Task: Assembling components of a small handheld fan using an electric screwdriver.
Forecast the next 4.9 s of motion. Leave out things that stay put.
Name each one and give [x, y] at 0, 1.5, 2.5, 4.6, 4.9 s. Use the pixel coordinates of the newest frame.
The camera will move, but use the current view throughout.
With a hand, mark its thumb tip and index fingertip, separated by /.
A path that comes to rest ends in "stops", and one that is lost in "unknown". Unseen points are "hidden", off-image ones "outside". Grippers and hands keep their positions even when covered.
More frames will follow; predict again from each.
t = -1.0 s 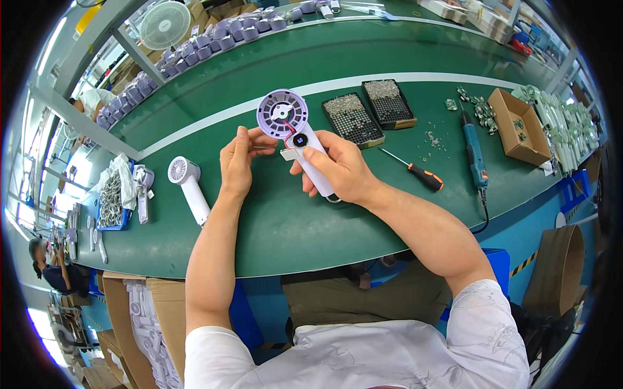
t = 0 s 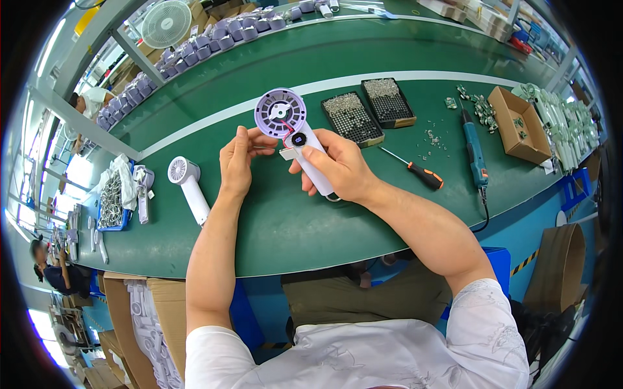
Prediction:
lavender handheld fan with exposed wiring: [300, 143] [295, 155] [409, 243] hidden hidden
left hand: [238, 128]/[268, 129] [289, 158]/[279, 129] [362, 195]/[370, 146] [284, 96]/[297, 114] [282, 70]/[292, 88]
right hand: [306, 150]/[296, 151] [335, 185]/[335, 156] [424, 264]/[436, 235] [425, 33]/[428, 30] [508, 164]/[515, 162]

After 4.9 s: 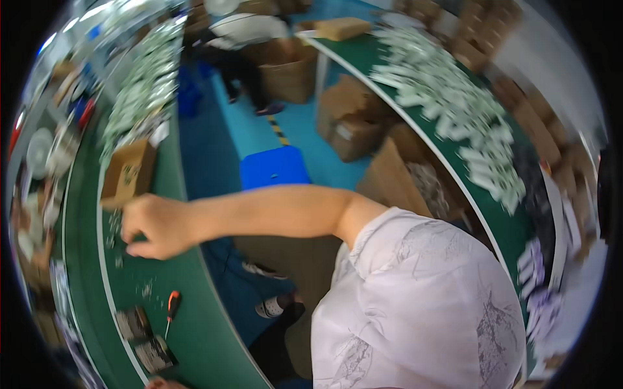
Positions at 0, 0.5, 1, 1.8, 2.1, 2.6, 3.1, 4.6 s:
lavender handheld fan with exposed wiring: hidden [538, 247] [532, 250] [419, 181] [199, 313] outside outside outside
left hand: outside/[150, 384] [147, 310]/[152, 311] [180, 288]/[180, 293] [214, 329]/[220, 334] [183, 340]/[190, 325] outside/[168, 385] outside/[177, 387] outside
right hand: [139, 255]/[137, 243] [470, 186]/[472, 189] [520, 251]/[524, 256] [400, 198]/[416, 178] [230, 313]/[220, 298] outside/[173, 387] outside/[175, 388] outside/[174, 388]

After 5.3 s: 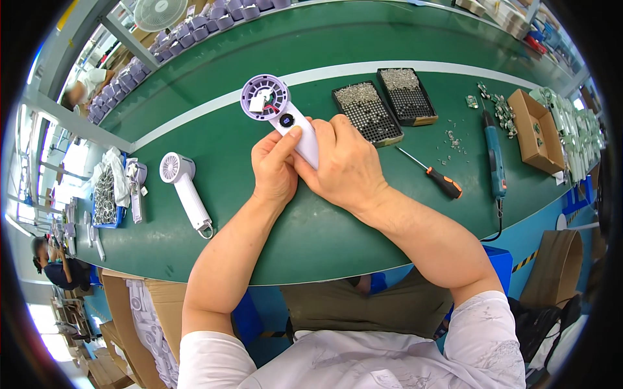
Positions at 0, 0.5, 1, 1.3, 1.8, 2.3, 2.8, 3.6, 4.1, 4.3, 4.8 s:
lavender handheld fan with exposed wiring: [288, 124] [289, 120] [294, 118] [292, 118] [274, 127] [282, 119] [284, 117] [283, 120] [296, 132] stops
teal corded electric screwdriver: [494, 157] [494, 157] [494, 157] [494, 157] [494, 157] [494, 157] [564, 137] [431, 71] [489, 181] [466, 194] [446, 194]
left hand: [293, 128]/[307, 123] [287, 126]/[304, 120] [293, 129]/[307, 118] [293, 133]/[305, 119] [254, 130]/[299, 119] [274, 113]/[303, 112] [273, 112]/[304, 111] [269, 112]/[308, 113] [277, 122]/[319, 130] stops
right hand: [302, 153]/[317, 122] [301, 153]/[315, 121] [329, 126]/[298, 148] [330, 125]/[296, 153] [304, 139]/[295, 167] [500, 154]/[486, 133] [547, 126]/[561, 105] [478, 68]/[371, 51] [471, 168]/[412, 153] [406, 194]/[378, 167] [415, 195]/[371, 160]

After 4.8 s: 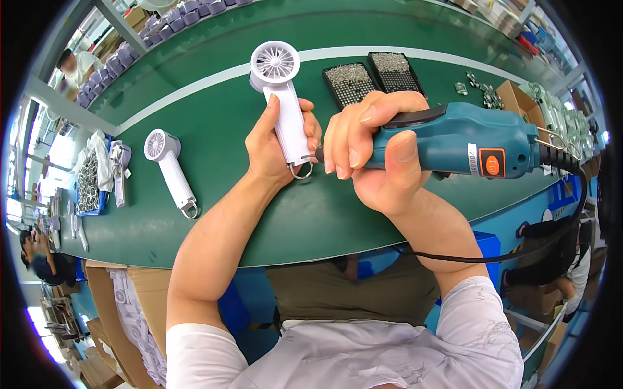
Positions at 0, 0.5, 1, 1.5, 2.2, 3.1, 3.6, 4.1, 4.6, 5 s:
teal corded electric screwdriver: [448, 141] [431, 149] [427, 142] [431, 134] [445, 127] [436, 131] [442, 134] [438, 132] [454, 123] [455, 81]
left hand: [269, 93]/[309, 104] [270, 95]/[308, 103] [270, 93]/[306, 104] [269, 92]/[305, 102] [270, 93]/[303, 103] [273, 93]/[305, 102] [272, 93]/[304, 102] [273, 93]/[305, 102] [271, 93]/[306, 102] [307, 110]/[308, 101]
right hand: [414, 146]/[367, 114] [380, 153]/[350, 128] [365, 145]/[346, 124] [373, 137]/[354, 120] [415, 130]/[369, 103] [375, 133]/[357, 111] [399, 139]/[362, 111] [388, 135]/[358, 119] [428, 126]/[377, 103] [463, 56]/[425, 53]

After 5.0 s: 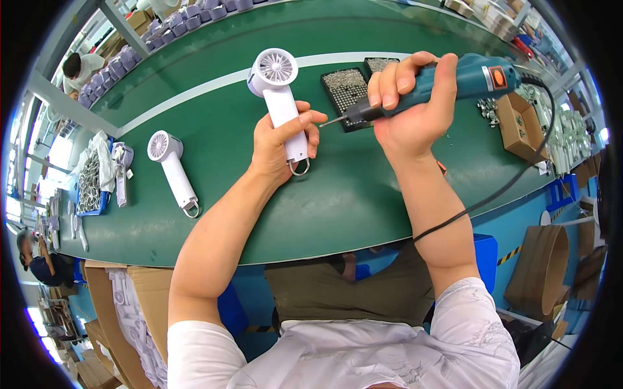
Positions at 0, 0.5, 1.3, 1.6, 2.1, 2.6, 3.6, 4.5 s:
lavender handheld fan with exposed wiring: [283, 108] [284, 108] [307, 84] [272, 124] [271, 156] [293, 164] stops
teal corded electric screwdriver: [443, 83] [436, 75] [485, 74] [470, 53] [390, 53] [426, 48] [456, 56] [471, 61]
left hand: [306, 114]/[307, 105] [322, 122]/[308, 107] [329, 104]/[315, 99] [280, 137]/[278, 135] [281, 171]/[257, 169] [303, 164]/[285, 149] [357, 135]/[359, 130] [352, 102]/[345, 101]
right hand: [451, 60]/[416, 58] [445, 49]/[413, 51] [463, 45]/[456, 48] [449, 34]/[434, 42] [364, 62]/[369, 78] [403, 43]/[391, 60] [447, 36]/[427, 41] [467, 41]/[446, 40]

